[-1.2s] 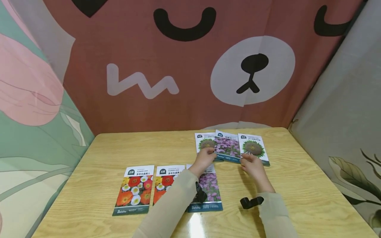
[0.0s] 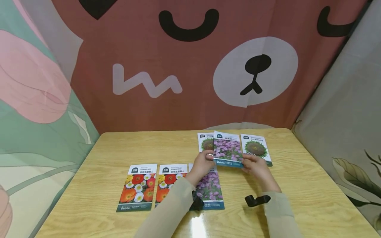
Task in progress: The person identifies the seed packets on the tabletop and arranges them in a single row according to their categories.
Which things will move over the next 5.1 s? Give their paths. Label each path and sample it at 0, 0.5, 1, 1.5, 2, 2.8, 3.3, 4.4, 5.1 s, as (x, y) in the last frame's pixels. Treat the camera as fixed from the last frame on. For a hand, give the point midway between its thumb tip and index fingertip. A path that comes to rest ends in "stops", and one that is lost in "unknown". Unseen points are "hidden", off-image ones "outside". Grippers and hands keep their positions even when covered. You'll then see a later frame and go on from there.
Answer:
purple flower seed packet: (228, 149) (228, 153) (228, 160) (231, 165) (235, 170) (239, 178) (238, 180) (237, 184) (237, 185)
left hand: (216, 158) (215, 163) (215, 166) (218, 170) (223, 177) (228, 184) (227, 186) (226, 190) (225, 188)
right hand: (244, 158) (244, 161) (244, 164) (246, 163) (249, 162) (251, 171) (252, 176) stops

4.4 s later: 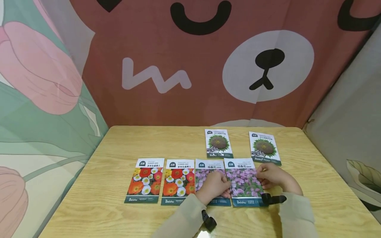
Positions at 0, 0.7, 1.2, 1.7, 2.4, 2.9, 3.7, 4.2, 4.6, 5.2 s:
left hand: (233, 188) (231, 185) (232, 183) (229, 177) (213, 154) (206, 147) (208, 146) (209, 147) (207, 148) (208, 151)
right hand: (258, 176) (259, 177) (260, 177) (260, 169) (252, 155) (241, 145) (237, 146) (234, 147) stops

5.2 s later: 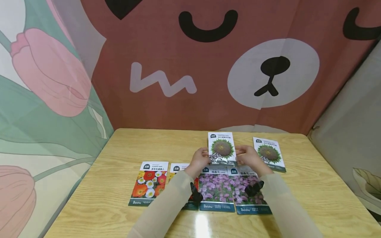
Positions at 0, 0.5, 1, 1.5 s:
sunflower seed packet: (222, 149) (230, 150) (240, 153) (251, 160)
left hand: (211, 155) (217, 156) (226, 159) (238, 165)
right hand: (237, 153) (244, 152) (256, 155) (267, 161)

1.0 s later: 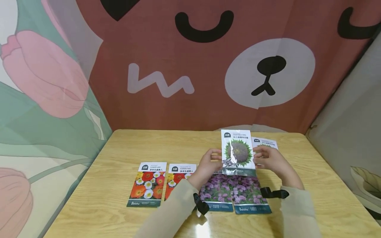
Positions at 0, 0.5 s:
sunflower seed packet: (238, 153) (249, 159)
left hand: (224, 159) (236, 164)
right hand: (254, 154) (265, 161)

